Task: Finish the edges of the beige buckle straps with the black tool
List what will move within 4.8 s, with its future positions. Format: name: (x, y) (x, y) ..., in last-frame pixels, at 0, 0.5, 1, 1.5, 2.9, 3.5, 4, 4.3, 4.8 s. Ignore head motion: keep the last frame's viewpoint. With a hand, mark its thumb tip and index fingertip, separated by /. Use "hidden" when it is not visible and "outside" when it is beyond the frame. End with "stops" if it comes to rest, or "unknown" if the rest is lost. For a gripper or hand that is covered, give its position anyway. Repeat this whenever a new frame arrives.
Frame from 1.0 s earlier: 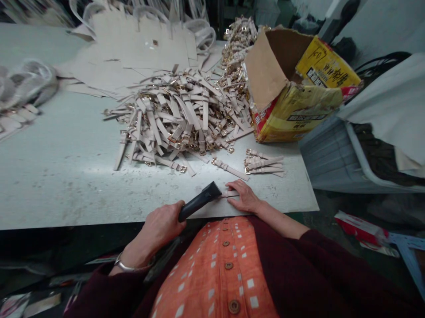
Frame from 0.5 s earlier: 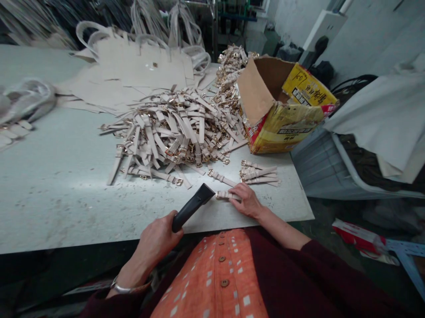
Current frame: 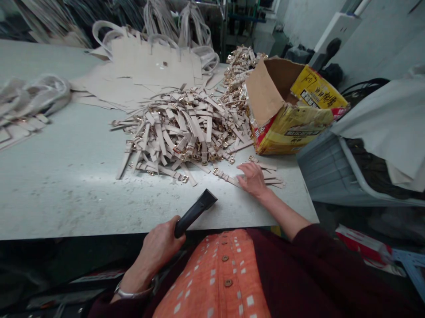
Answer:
black handheld tool: (195, 212) (194, 218) (205, 217) (208, 215) (209, 218) (215, 212) (208, 214) (216, 208) (206, 214)
beige buckle strap: (229, 178) (223, 202) (228, 206) (230, 204) (231, 201) (233, 201) (232, 203) (236, 200) (229, 204)
left hand: (180, 235)/(181, 227) (176, 243)/(178, 232) (185, 238)/(188, 228) (189, 237)/(192, 228) (188, 238)/(191, 228) (195, 230)/(196, 224) (188, 232)/(190, 225) (199, 227)/(198, 220) (188, 235)/(189, 227)
right hand: (239, 176)/(237, 168) (223, 204)/(220, 200) (226, 208)/(223, 205) (228, 207)/(223, 206) (226, 200)/(226, 202) (237, 204)/(230, 200) (238, 205)/(229, 195) (238, 207)/(229, 193) (228, 211)/(227, 202)

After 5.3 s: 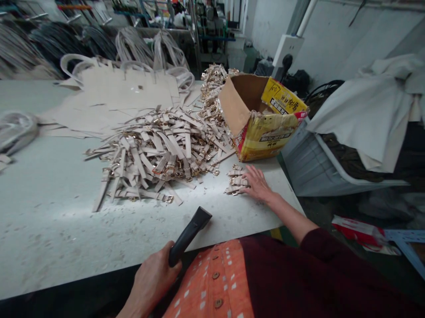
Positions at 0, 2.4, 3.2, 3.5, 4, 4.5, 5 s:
black handheld tool: (189, 234) (170, 253) (184, 249) (184, 251) (193, 247) (201, 244) (211, 235)
handful of beige buckle straps: hidden (183, 145) (217, 188) (220, 184) stops
beige buckle strap: hidden hidden hidden hidden (222, 200) (227, 219) (232, 217)
left hand: (174, 261)/(177, 251) (157, 283)/(162, 275) (172, 276)/(174, 272) (175, 275)/(175, 274) (183, 272)/(183, 271) (183, 273)/(186, 262) (206, 254)/(196, 253)
right hand: (242, 192)/(242, 177) (182, 145)/(181, 133) (236, 191)/(221, 176) (230, 199)/(220, 178) (227, 203)/(223, 198) (228, 221)/(225, 218) (230, 222)/(226, 221)

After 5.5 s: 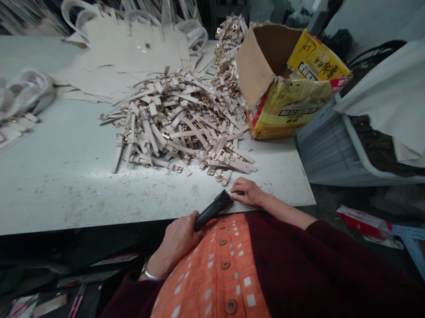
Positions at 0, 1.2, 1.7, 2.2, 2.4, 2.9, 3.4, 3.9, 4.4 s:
black handheld tool: (213, 209) (201, 212) (209, 209) (197, 209) (202, 213) (211, 212) (218, 209) (212, 210) (218, 203)
left hand: (202, 227)/(197, 224) (185, 234)/(186, 225) (192, 227)/(192, 220) (181, 232)/(182, 225) (185, 235)/(187, 226) (199, 230)/(196, 226) (209, 227)/(201, 223) (201, 228)/(196, 224) (208, 222)/(202, 218)
right hand: (232, 198)/(230, 195) (234, 199)/(230, 194) (235, 200)/(232, 195) (234, 195)/(230, 196) (236, 203)/(230, 198) (236, 203)/(232, 190) stops

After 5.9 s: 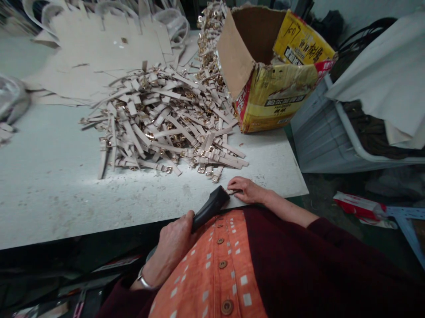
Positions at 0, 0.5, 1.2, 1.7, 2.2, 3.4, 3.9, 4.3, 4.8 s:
black handheld tool: (210, 208) (215, 205) (208, 208) (205, 207) (204, 206) (197, 209) (190, 214) (202, 206) (204, 206)
beige buckle strap: (231, 192) (231, 188) (229, 190) (228, 192) (228, 193) (262, 164) stops
beige buckle strap: hidden hidden hidden hidden hidden (220, 174) (217, 192) (223, 188) (222, 187)
left hand: (198, 229)/(194, 224) (202, 227)/(200, 220) (193, 229)/(192, 223) (188, 226)/(189, 218) (187, 224)/(188, 218) (182, 233)/(183, 225) (173, 238)/(176, 226) (185, 227)/(186, 218) (189, 228)/(189, 221)
right hand: (233, 194)/(227, 193) (231, 190)/(229, 193) (231, 194)/(227, 192) (230, 198)/(226, 191) (231, 197)/(228, 193) (222, 177)/(214, 175) (216, 198)/(213, 192) (220, 193)/(215, 189) (221, 191)/(214, 188)

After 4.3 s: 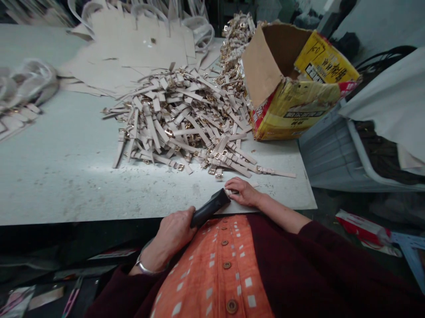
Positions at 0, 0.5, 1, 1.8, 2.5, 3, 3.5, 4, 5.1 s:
black handheld tool: (210, 207) (212, 208) (201, 208) (194, 213) (197, 208) (197, 208) (202, 215) (219, 210) (197, 213)
beige buckle strap: (232, 192) (231, 191) (229, 193) (221, 197) (225, 197) (224, 196) (229, 196) (233, 194) (229, 196)
left hand: (192, 226)/(194, 217) (196, 227)/(196, 221) (186, 230)/(187, 222) (177, 236)/(179, 224) (179, 227)/(181, 219) (178, 228)/(181, 220) (181, 236)/(184, 227) (208, 229)/(200, 224) (178, 233)/(180, 225)
right hand: (229, 196)/(224, 192) (230, 195)/(224, 191) (231, 197)/(225, 193) (224, 200)/(217, 196) (223, 199)/(220, 196) (232, 199)/(221, 194) (232, 200)/(226, 191) stops

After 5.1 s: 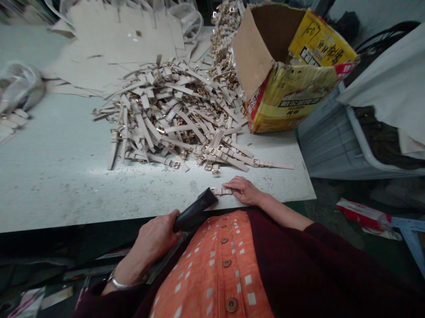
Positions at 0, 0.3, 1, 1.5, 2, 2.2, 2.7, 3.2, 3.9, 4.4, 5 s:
black handheld tool: (195, 210) (208, 204) (203, 202) (200, 207) (201, 208) (200, 209) (199, 207) (204, 205) (207, 199) (206, 204) (199, 203)
beige buckle strap: (270, 164) (270, 164) (270, 164) (265, 163) (271, 144) stops
beige buckle strap: (226, 191) (231, 191) (231, 189) (265, 159) (271, 142) stops
beige buckle strap: hidden hidden hidden hidden hidden (238, 157) (229, 160) (228, 189) (232, 189) stops
left hand: (176, 231)/(178, 222) (188, 224)/(191, 215) (186, 223)/(189, 214) (184, 229)/(186, 221) (185, 230)/(188, 219) (184, 230)/(188, 220) (183, 230)/(186, 220) (184, 225)/(188, 215) (187, 218)/(190, 211) (186, 221)/(190, 212) (182, 223)/(184, 214)
right hand: (233, 191)/(222, 187) (231, 195)/(223, 187) (227, 194)/(222, 185) (266, 166)/(262, 157) (270, 147)/(267, 140) (262, 151)/(261, 136) (224, 163)/(221, 157) (231, 191)/(227, 185) (238, 190)/(231, 187) (238, 190)/(235, 187) (237, 189)/(236, 191)

